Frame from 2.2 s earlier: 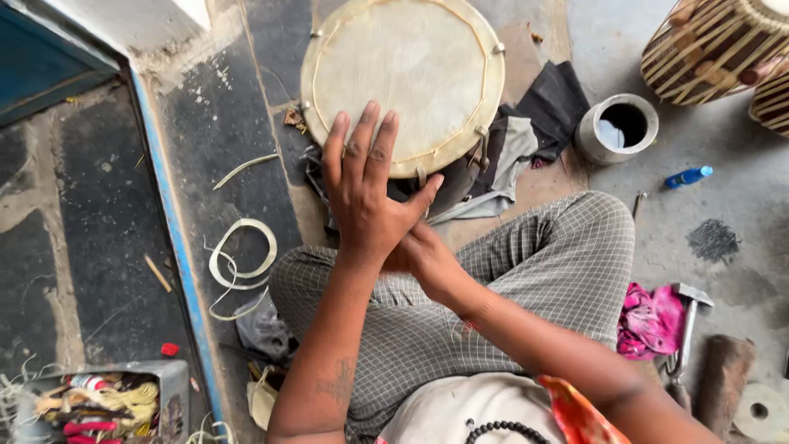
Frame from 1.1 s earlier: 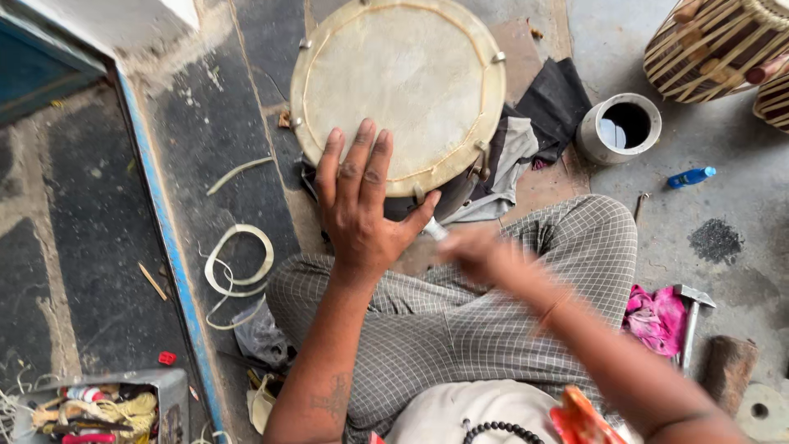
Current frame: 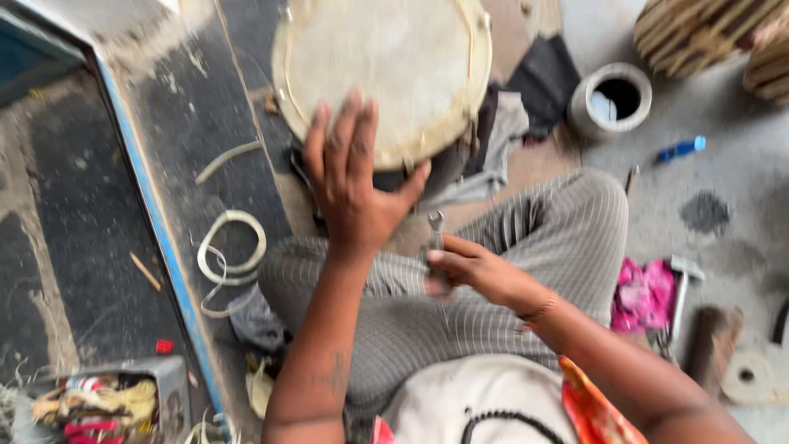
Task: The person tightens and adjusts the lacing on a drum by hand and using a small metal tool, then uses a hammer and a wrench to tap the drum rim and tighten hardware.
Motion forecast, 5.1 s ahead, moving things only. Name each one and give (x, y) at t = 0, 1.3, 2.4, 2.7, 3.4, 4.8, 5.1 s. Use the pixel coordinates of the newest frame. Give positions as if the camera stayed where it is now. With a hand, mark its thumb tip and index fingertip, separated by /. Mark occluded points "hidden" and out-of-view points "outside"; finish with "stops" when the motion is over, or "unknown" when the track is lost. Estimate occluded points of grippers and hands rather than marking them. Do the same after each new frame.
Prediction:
black barrel drum with cream skin head: (382, 86) (382, 86) (387, 63) (402, 52) (364, 95) stops
small silver wrench: (436, 244) hidden (549, 337) stops
metal hook bolt: (631, 179) (631, 179) (631, 179) (647, 183) (548, 244) (497, 257) (493, 259)
left hand: (421, 171)/(370, 117) (435, 165)/(378, 105) (364, 151)/(299, 78) (350, 144)/(305, 55) (526, 241)/(515, 225) (494, 242)/(483, 241) (489, 239)/(479, 240)
right hand: (438, 255)/(426, 259) (393, 225)/(380, 216) (622, 212)/(628, 211) (615, 200)/(634, 196) (520, 276)/(511, 250) (477, 277)/(489, 265) (478, 278)/(490, 271)

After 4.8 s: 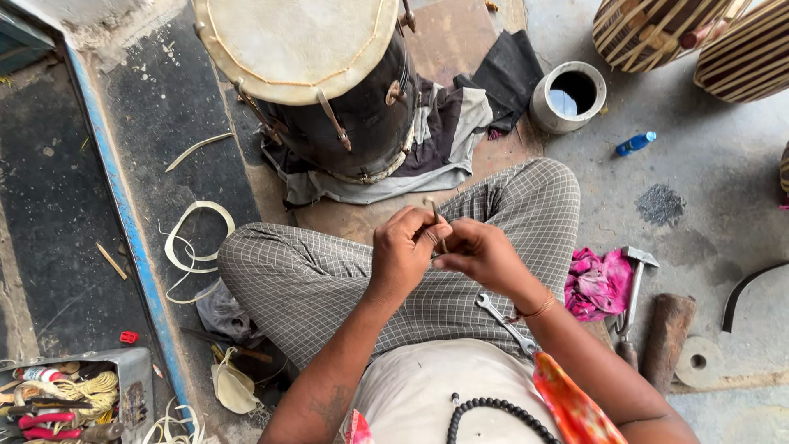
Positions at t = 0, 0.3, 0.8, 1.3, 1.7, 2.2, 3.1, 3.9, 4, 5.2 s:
black barrel drum with cream skin head: (320, 74) (320, 74) (320, 74) (320, 74) (320, 74) (320, 74) (320, 74) (296, 31) (298, 34) (280, 56)
metal hook bolt: (438, 228) (432, 230) (430, 229) (429, 228) (430, 231) (424, 224) (398, 171) (357, 32) (349, 31) (327, 76)
left hand: (447, 226)/(437, 226) (442, 224)/(434, 225) (442, 225)/(433, 227) (439, 222)/(430, 222) (440, 222)/(434, 220) (440, 221)/(432, 218) (426, 194)/(413, 182) (348, 100)/(334, 69) (347, 102)/(334, 71) (360, 81)/(352, 77)
right hand: (433, 263)/(445, 252) (433, 262)/(445, 257) (430, 270)/(442, 244) (432, 260)/(443, 253) (431, 262)/(448, 246) (433, 263)/(452, 244) (425, 187)/(430, 179) (398, 67)/(412, 57) (394, 69)/(408, 59) (371, 88)/(373, 76)

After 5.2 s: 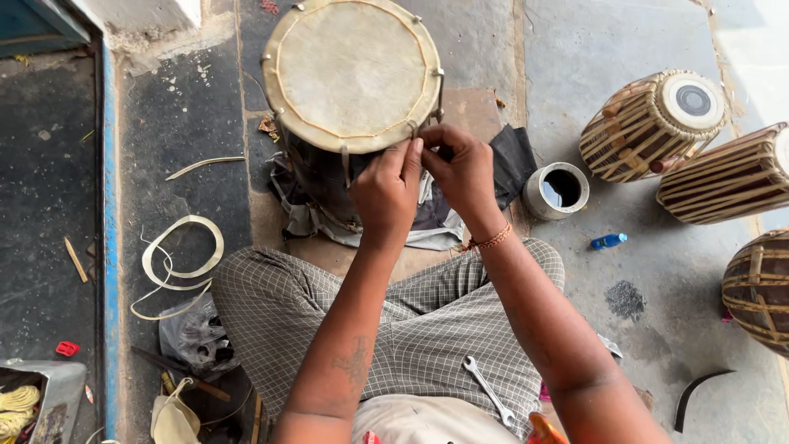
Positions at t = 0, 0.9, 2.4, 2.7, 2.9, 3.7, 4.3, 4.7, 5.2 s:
black barrel drum with cream skin head: (354, 105) (389, 99) (351, 109) (351, 109) (351, 109) (354, 96) (423, 106) (414, 92) (391, 87)
metal hook bolt: (413, 134) (442, 139) (427, 135) (425, 130) (424, 132) hidden hidden (453, 147) (453, 147)
steel hammer: (610, 349) (610, 349) (590, 205) (518, 79) (558, 65) (613, 215) (658, 351) stops
left hand: (419, 140)/(410, 135) (438, 135)/(434, 131) (432, 143)/(425, 133) (430, 142)/(424, 130) (429, 143)/(421, 131) (426, 153)/(419, 146) (416, 198)/(409, 107) (447, 179)/(436, 86) (441, 154)/(451, 108)
right hand: (419, 146)/(422, 137) (569, 296)/(576, 294) (600, 231)/(593, 218) (549, 126)/(544, 82) (525, 111)/(524, 51) (615, 231)/(612, 211) (602, 322)/(615, 319) (566, 221)/(567, 214) (431, 190)/(447, 171)

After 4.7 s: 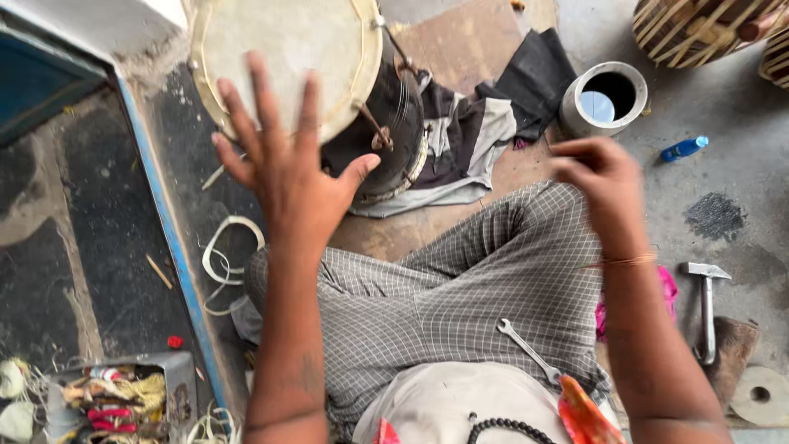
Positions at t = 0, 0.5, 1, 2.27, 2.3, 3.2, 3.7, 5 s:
black barrel drum with cream skin head: (314, 84) (296, 85) (290, 85) (292, 79) (292, 79) (295, 80) (317, 110) (296, 103)
left hand: (373, 164)/(303, 79) (363, 138)/(346, 91) (354, 131)/(353, 94) (354, 135)/(351, 95) (354, 135)/(351, 95) (354, 144)/(350, 94) (319, 158)/(345, 141) (323, 180)/(303, 135)
right hand: (560, 163)/(562, 154) (388, 171)/(398, 147) (385, 164)/(398, 132) (393, 159)/(400, 124) (390, 160)/(399, 124) (404, 161)/(422, 119) (434, 263)/(441, 251) (369, 206)/(378, 200)

